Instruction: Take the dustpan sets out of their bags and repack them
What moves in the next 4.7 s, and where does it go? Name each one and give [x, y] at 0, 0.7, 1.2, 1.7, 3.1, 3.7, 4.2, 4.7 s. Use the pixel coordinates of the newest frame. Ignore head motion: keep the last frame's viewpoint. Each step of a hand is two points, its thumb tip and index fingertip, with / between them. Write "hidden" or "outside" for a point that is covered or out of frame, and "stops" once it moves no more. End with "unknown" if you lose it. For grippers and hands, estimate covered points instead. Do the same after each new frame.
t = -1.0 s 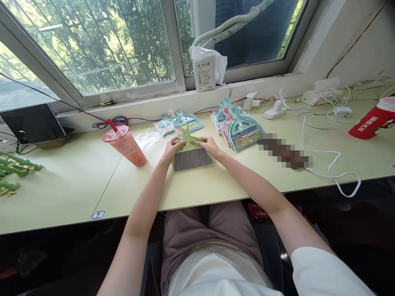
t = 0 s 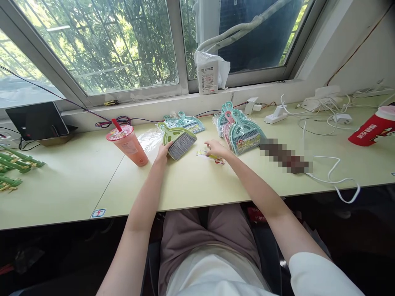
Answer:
green dustpan and brush set: [178, 141] [179, 142] [181, 143] [190, 143] [190, 139] [191, 138] [199, 133] [195, 139]
yellow printed label card: [213, 157] [211, 164] [208, 167] [198, 148] [195, 143] [197, 141] [204, 137] [200, 141]
clear plastic bag: [151, 138] [151, 138] [151, 138] [151, 138] [151, 138] [150, 141] [158, 141] [161, 143]
left hand: [174, 139]/[172, 138] [176, 142]/[173, 140] [179, 143]/[175, 141] [188, 144]/[186, 141] [185, 141]/[182, 136] [160, 144]/[167, 139] [163, 145]/[171, 145] [174, 146]/[172, 144]
right hand: [207, 155]/[204, 144] [203, 162]/[199, 156] [202, 162]/[196, 156] [201, 139]/[204, 140] [197, 146]/[198, 144] [199, 146]/[200, 143] [205, 142]/[207, 140] [202, 145]/[203, 143]

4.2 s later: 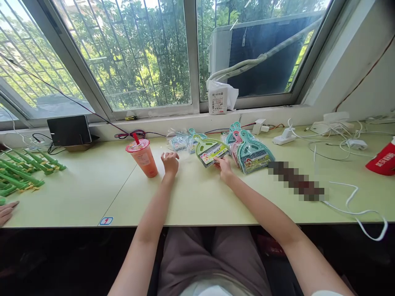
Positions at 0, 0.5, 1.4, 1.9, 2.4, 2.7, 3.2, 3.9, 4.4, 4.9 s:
green dustpan and brush set: [209, 150] [204, 155] [205, 153] [202, 150] stops
yellow printed label card: [213, 153] [209, 157] stops
clear plastic bag: [171, 155] [173, 156] [181, 143] [185, 136] [187, 135] [195, 138] [198, 141] [199, 142] [200, 141] [202, 145]
left hand: [174, 158]/[181, 158] [184, 159]/[182, 157] [184, 156]/[189, 153] [185, 154]/[190, 150] [176, 146]/[184, 144] [194, 153]/[196, 151] [199, 159]/[197, 154] [195, 153]/[197, 153] [196, 152]/[199, 151] [203, 161]/[203, 157]
right hand: [214, 158]/[216, 157] [211, 161]/[212, 159] [211, 159]/[212, 157] [207, 158]/[207, 155] stops

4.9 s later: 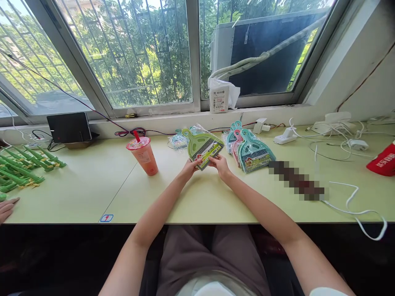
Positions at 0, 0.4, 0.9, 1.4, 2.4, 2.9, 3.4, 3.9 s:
green dustpan and brush set: [203, 147] [203, 148] [207, 150] [203, 148] [204, 148] [205, 148] [195, 150] [197, 154]
yellow printed label card: [208, 153] [207, 154] [211, 159] [206, 154] [207, 152] [208, 151] [196, 151] [198, 154]
clear plastic bag: [202, 143] [203, 144] [207, 148] [203, 146] [205, 150] [206, 151] [197, 151] [198, 156]
left hand: [204, 159]/[204, 155] [203, 160]/[203, 156] [205, 163]/[204, 158] [201, 159]/[200, 155] [198, 153]/[200, 152] [204, 160]/[204, 156] [188, 156]/[188, 152] [190, 158]/[192, 158]
right hand: [207, 157]/[209, 155] [216, 151]/[213, 154] [220, 149]/[222, 151] [213, 152]/[214, 151] [211, 155]/[215, 153] [211, 156]/[214, 153] [214, 155]/[208, 151] [214, 151]/[211, 153]

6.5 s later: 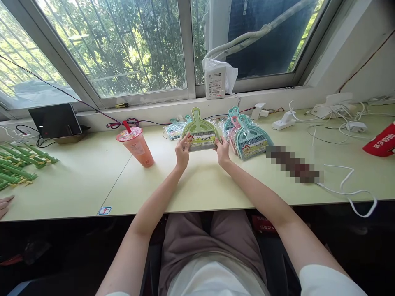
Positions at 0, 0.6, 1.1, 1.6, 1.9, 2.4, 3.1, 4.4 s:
green dustpan and brush set: [200, 132] [201, 131] [253, 132] [257, 134] [257, 133] [255, 136] [253, 134] [252, 134]
yellow printed label card: [201, 141] [202, 139] [231, 140] [258, 141] [259, 142] [258, 143] stops
clear plastic bag: [201, 135] [201, 134] [252, 134] [257, 136] [258, 135] [255, 138] [253, 136] [253, 136]
left hand: [190, 143]/[189, 132] [190, 140]/[182, 136] [241, 152]/[235, 143] [246, 153]/[246, 150] [248, 151]/[242, 143] [248, 151]/[241, 143] [245, 150]/[232, 136] [244, 149]/[230, 137]
right hand: [216, 137]/[214, 135] [207, 137]/[211, 134] [263, 133]/[262, 128] [268, 137]/[269, 136] [268, 138]/[267, 137] [268, 138]/[270, 130] [265, 145]/[266, 138] [265, 143]/[263, 138]

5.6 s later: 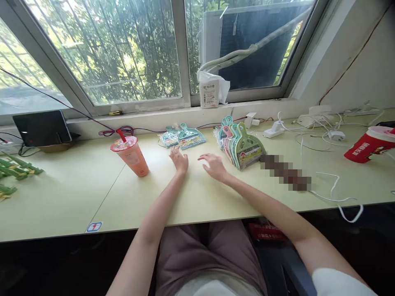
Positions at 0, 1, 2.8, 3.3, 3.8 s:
teal dustpan: [190, 136] [189, 150] hidden [199, 149] [178, 147]
teal brush with blue bristles: [191, 138] [192, 151] hidden [200, 153] [181, 150]
yellow printed label card: [193, 141] [197, 153] hidden [206, 143] [196, 158]
clear plastic bag: [191, 138] [189, 151] [172, 141] [148, 149] [148, 149]
left hand: [184, 155]/[181, 146] [182, 153]/[180, 153] [166, 148]/[171, 150] stops
right hand: [204, 163]/[198, 157] [180, 166]/[177, 161] unknown

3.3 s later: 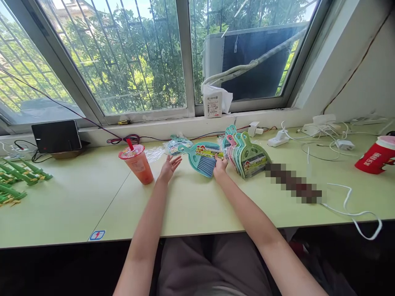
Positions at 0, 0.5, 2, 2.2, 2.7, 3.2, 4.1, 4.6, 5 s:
teal dustpan: [203, 158] [182, 155] [184, 168] [185, 168] [190, 164] [196, 168] [192, 170] [195, 173] [186, 159]
teal brush with blue bristles: [204, 162] [185, 158] [203, 190] [203, 189] [195, 167] [196, 169] [192, 172] [195, 174] [188, 161]
yellow printed label card: [210, 152] [199, 166] hidden hidden hidden hidden hidden hidden [212, 174]
left hand: [170, 155]/[175, 154] [172, 155]/[175, 156] [168, 162]/[171, 163] [169, 160]/[171, 164] [180, 157]/[180, 158] [191, 161]/[192, 157] [189, 161]/[190, 160] [191, 161]/[192, 159] [182, 159]/[181, 159]
right hand: [214, 153]/[215, 154] [203, 162]/[206, 153] [197, 179]/[203, 180] [199, 179]/[199, 174] [198, 158]/[199, 157] [197, 159]/[197, 155] [195, 160]/[196, 159] [193, 156]/[194, 155] [206, 162]/[203, 160]

